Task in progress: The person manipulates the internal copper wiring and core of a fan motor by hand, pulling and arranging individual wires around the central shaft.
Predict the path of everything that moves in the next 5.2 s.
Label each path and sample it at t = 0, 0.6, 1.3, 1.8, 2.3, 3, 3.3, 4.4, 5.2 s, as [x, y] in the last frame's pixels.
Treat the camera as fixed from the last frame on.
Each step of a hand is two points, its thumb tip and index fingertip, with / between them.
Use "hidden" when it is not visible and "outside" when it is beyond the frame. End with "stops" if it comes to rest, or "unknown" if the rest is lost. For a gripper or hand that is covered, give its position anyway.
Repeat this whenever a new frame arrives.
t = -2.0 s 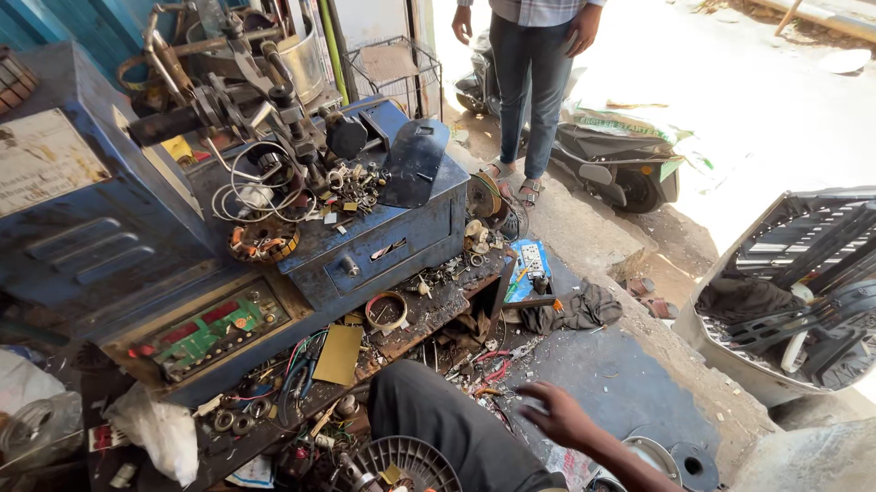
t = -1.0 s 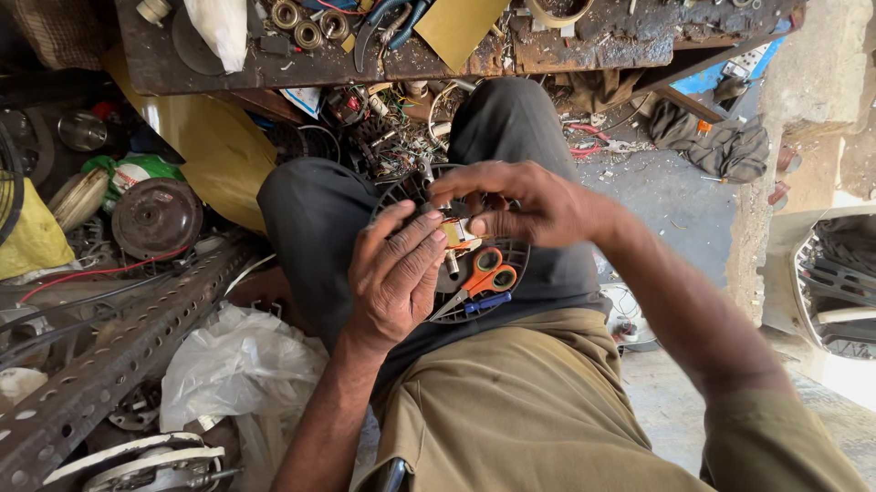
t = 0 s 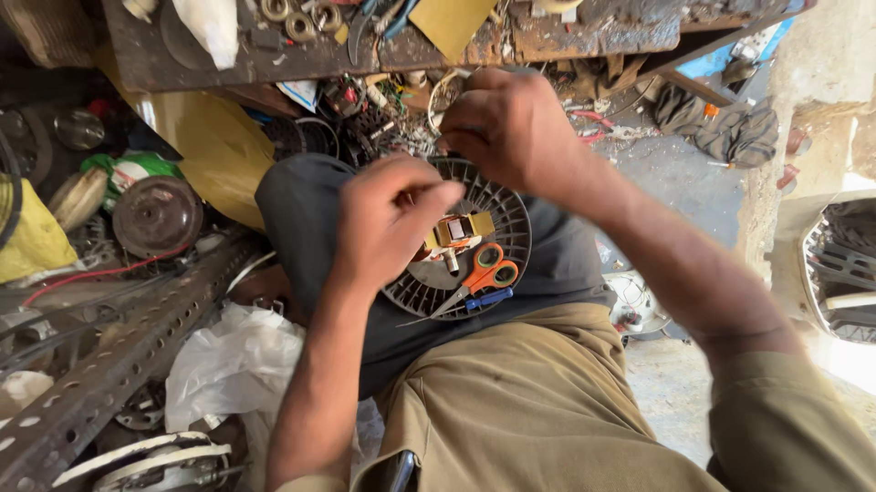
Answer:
fan motor core with shaft: [453, 234] [453, 234] [453, 234] [453, 234] [452, 223] [433, 246] [446, 215] [435, 230] [434, 226]
thin copper wire: [441, 148] hidden hidden [438, 156] [451, 170] hidden hidden [487, 248] [458, 106]
left hand: [441, 191]/[433, 190] [433, 225]/[429, 215] [435, 190]/[419, 182] [442, 210]/[439, 202] [440, 242]/[446, 214] [422, 205]/[411, 197] [442, 243]/[437, 224] [426, 215]/[428, 205] [431, 240]/[436, 213]
right hand: [456, 163]/[454, 153] [433, 157]/[437, 153] [446, 173]/[444, 166] [458, 151]/[457, 150] [461, 177]/[461, 170] [438, 159]/[437, 154] [519, 231]/[519, 221] [487, 277]/[486, 265] [460, 167]/[458, 158]

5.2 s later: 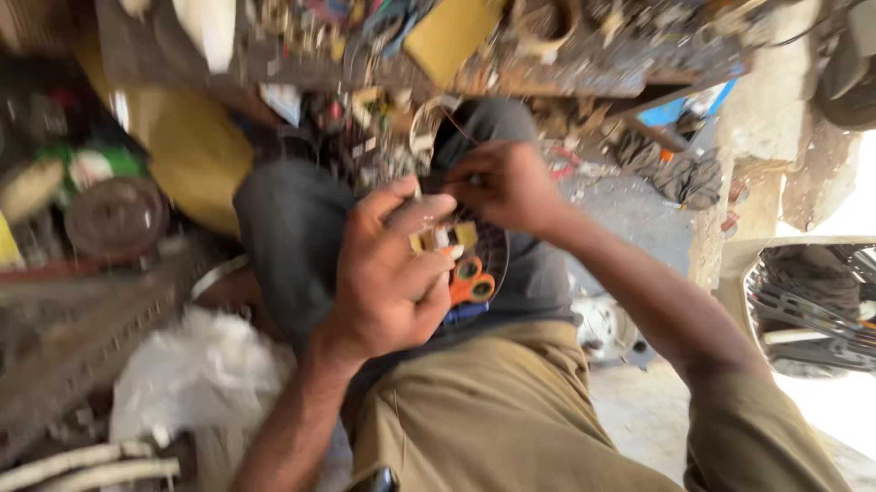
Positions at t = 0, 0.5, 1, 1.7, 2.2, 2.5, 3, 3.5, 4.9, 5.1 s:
fan motor core with shaft: [441, 239] [433, 238] [438, 225] [453, 237] [434, 235] [428, 260] [428, 260] [428, 260] [428, 260] [418, 254]
thin copper wire: [458, 130] [471, 202] [465, 197] [456, 191] [439, 187] [427, 184] [408, 179] [449, 134] [449, 268] [467, 218]
left hand: [433, 254]/[440, 227] [437, 270]/[434, 253] [423, 236]/[424, 215] [442, 270]/[449, 252] [443, 275]/[452, 264] [426, 215]/[414, 206] [416, 216]/[407, 214] [436, 245]/[438, 238] [420, 228]/[422, 217] [449, 285]/[441, 271]
right hand: [457, 187]/[456, 178] [490, 219]/[498, 211] [497, 278]/[484, 265] [470, 203]/[470, 194] [500, 260]/[481, 250] [436, 222]/[439, 216] [420, 189]/[424, 179] [441, 189]/[441, 179] [466, 286]/[465, 277] [484, 229]/[485, 222]

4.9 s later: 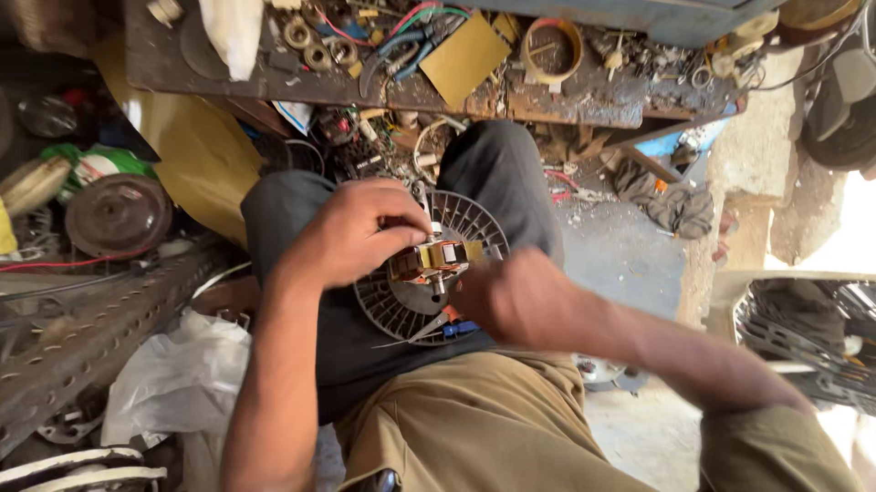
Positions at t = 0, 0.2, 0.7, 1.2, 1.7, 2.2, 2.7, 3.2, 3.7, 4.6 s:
fan motor core with shaft: [434, 258] [431, 263] [442, 247] [436, 250] [474, 286] [432, 281] [415, 285] [436, 271] [447, 258] [418, 256]
thin copper wire: [454, 280] [473, 231] [470, 252] [466, 275] hidden hidden hidden hidden [462, 157] [444, 265]
left hand: [428, 239]/[430, 228] [454, 296]/[447, 282] [441, 265]/[444, 249] [417, 234]/[415, 223] [451, 287]/[465, 271] unknown
right hand: [470, 299]/[470, 289] [490, 243]/[491, 236] [488, 277]/[473, 271] [480, 297]/[478, 289] [512, 254]/[507, 251] [450, 271]/[443, 261] [443, 276]/[442, 268] [450, 189]/[452, 183] [456, 211]/[453, 202] [462, 271]/[466, 266]

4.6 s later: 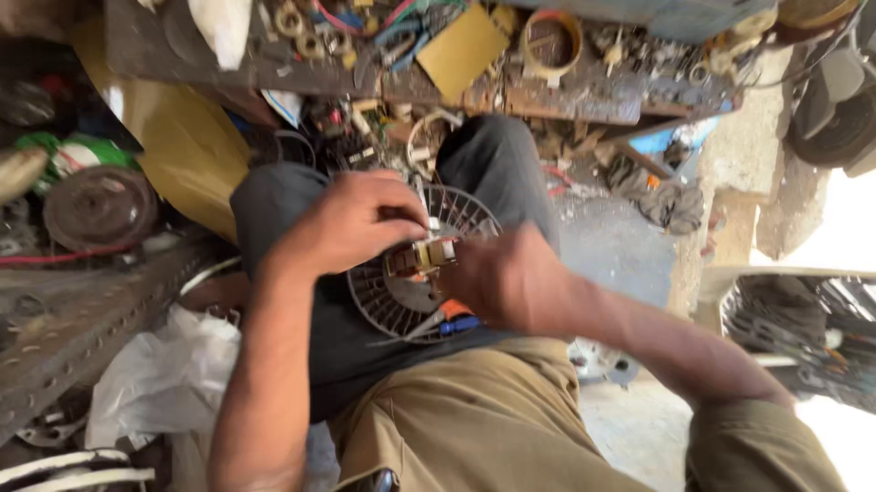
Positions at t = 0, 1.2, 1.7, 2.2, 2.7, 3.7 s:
fan motor core with shaft: [422, 257] [453, 263] [439, 281] [439, 281] [450, 267] [427, 270]
thin copper wire: [446, 267] hidden hidden hidden [454, 220] [474, 303]
left hand: [431, 222]/[421, 208] [444, 265]/[452, 248] [440, 232]/[431, 223] [432, 258]/[429, 249] [441, 293]/[448, 282] [415, 252]/[417, 241]
right hand: [464, 271]/[468, 267] [511, 245]/[521, 239] [461, 227]/[468, 221] [432, 199]/[439, 198] [469, 231]/[466, 222] [486, 329]/[477, 321]

